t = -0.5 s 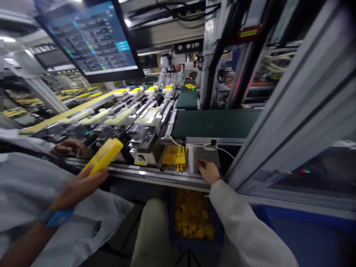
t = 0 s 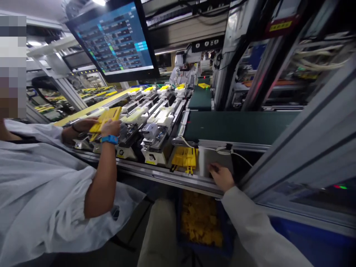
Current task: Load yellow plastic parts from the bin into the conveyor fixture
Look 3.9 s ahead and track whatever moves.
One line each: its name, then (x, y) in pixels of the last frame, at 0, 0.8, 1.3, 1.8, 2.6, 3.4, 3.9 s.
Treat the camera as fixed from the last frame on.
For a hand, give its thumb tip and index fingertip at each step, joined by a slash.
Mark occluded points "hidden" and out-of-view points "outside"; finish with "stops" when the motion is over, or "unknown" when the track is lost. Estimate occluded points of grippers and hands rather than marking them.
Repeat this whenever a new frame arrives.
right hand: (209, 166)/(207, 167) (215, 160)/(213, 161) (217, 160)/(214, 161) (218, 159)/(217, 161) stops

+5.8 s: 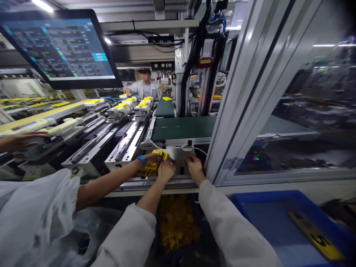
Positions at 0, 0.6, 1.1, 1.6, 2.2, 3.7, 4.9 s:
yellow plastic housing marked 5: hidden hidden hidden hidden hidden (213, 120) (180, 119)
left hand: (174, 161)/(174, 163) (174, 162)/(174, 163) (175, 161)/(174, 163) (174, 162)/(174, 163) (174, 162)/(174, 163) (174, 162)/(174, 164) (194, 132)/(185, 125)
right hand: (185, 156)/(184, 159) (185, 157)/(184, 158) (185, 156)/(184, 158) (185, 156)/(184, 158) (185, 157)/(184, 159) (177, 227)/(174, 224) (183, 162)/(182, 158)

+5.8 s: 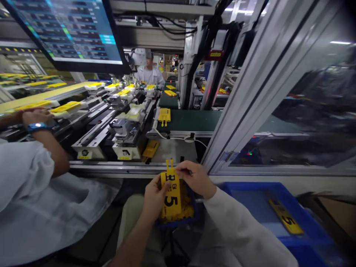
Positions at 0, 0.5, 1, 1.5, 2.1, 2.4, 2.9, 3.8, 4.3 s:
yellow plastic housing marked 5: (171, 194) (159, 198) (154, 196) (147, 199) (152, 156) (161, 151) (170, 148) (170, 148) hidden
yellow plastic housing marked 5: (165, 115) (165, 115) (165, 115) (165, 115) (165, 115) (163, 116) (184, 126) (178, 201) (179, 195)
small yellow plastic cover: (174, 171) (165, 179) (160, 179) hidden hidden hidden hidden hidden hidden
left hand: (171, 181)/(169, 175) (165, 183)/(165, 176) (163, 185)/(163, 177) (159, 185)/(160, 177) (158, 156)/(160, 154) (170, 123)/(167, 120) (185, 137)/(189, 129) (181, 185)/(180, 182) (182, 183)/(180, 179)
right hand: (179, 170)/(176, 169) (169, 178)/(165, 178) (165, 180)/(162, 180) (162, 179)/(159, 178) (165, 161)/(163, 159) (165, 158)/(163, 159) (179, 199)/(173, 196) (186, 182)/(183, 181) (183, 178)/(179, 176)

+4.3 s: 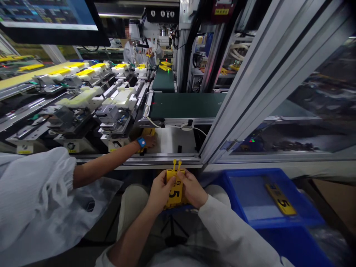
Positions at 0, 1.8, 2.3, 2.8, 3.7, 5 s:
yellow plastic housing marked 5: (175, 188) (146, 136) stops
yellow plastic housing marked 5: hidden hidden (226, 83) (226, 83) (180, 172) (161, 139)
left hand: (177, 177)/(176, 171) (166, 141)/(162, 141) (164, 140)/(163, 142) (206, 116)/(202, 104) (173, 160)/(170, 156) (163, 113)/(159, 106)
right hand: (179, 172)/(175, 169) (171, 196)/(171, 196) (160, 195)/(157, 193) unknown

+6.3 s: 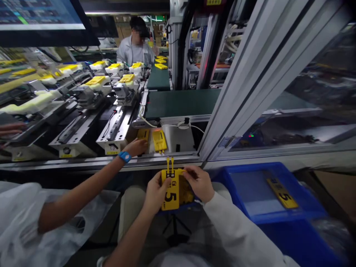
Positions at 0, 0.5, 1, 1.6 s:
yellow plastic housing marked 5: (170, 191) (170, 192) (170, 180) (175, 147)
left hand: (172, 178)/(170, 172) (173, 181)/(173, 173) (168, 176)/(169, 180) (160, 192)/(162, 190)
right hand: (184, 174)/(182, 170) (177, 176)/(174, 173) (173, 181)/(170, 178) (179, 151)/(177, 145)

